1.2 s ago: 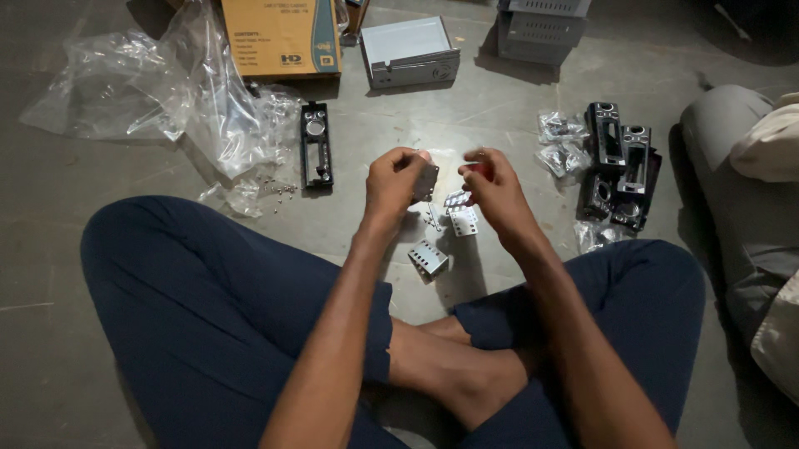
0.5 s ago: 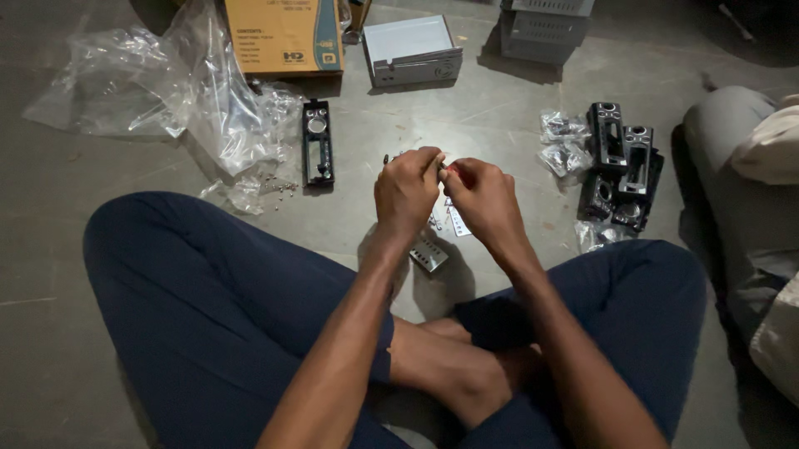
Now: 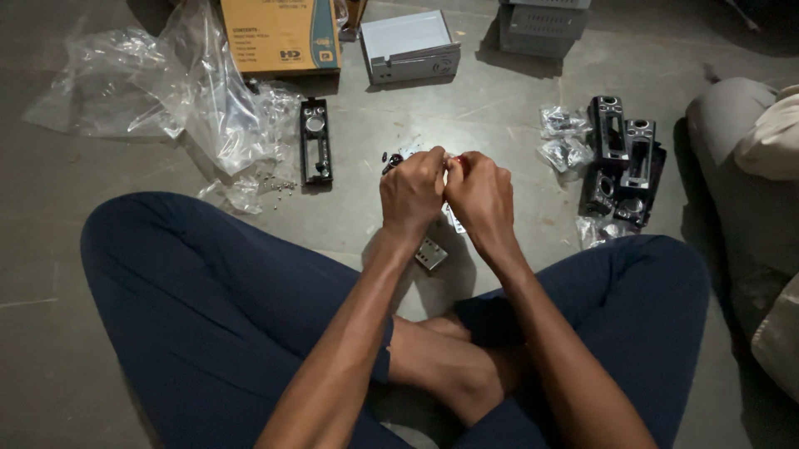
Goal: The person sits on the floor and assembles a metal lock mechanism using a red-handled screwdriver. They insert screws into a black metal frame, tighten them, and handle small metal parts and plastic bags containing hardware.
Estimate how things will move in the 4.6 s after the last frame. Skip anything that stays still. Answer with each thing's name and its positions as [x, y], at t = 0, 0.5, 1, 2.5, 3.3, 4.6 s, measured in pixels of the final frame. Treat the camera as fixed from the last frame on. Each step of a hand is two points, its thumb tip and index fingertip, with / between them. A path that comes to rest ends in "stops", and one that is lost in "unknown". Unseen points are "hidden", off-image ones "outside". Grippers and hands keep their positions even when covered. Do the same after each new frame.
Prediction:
red-handled screwdriver: [457, 162] [506, 145] hidden [512, 203] hidden [506, 206]
small clear plastic parts bag: [446, 163] [431, 150] [438, 168] [432, 204] [482, 154] [482, 154]
small black rectangular plate: hidden [426, 166] [431, 176] [429, 183] [429, 183] [429, 189]
left hand: [441, 161]/[440, 158] [414, 159]/[414, 159] [424, 146]/[422, 150] [398, 178]/[402, 185] [389, 161]/[394, 162] [419, 191]/[405, 192]
right hand: [453, 160]/[457, 164] [490, 153]/[503, 154] [482, 165]/[494, 161] [457, 186]/[459, 198] [500, 163]/[493, 163] [570, 190]/[622, 181]

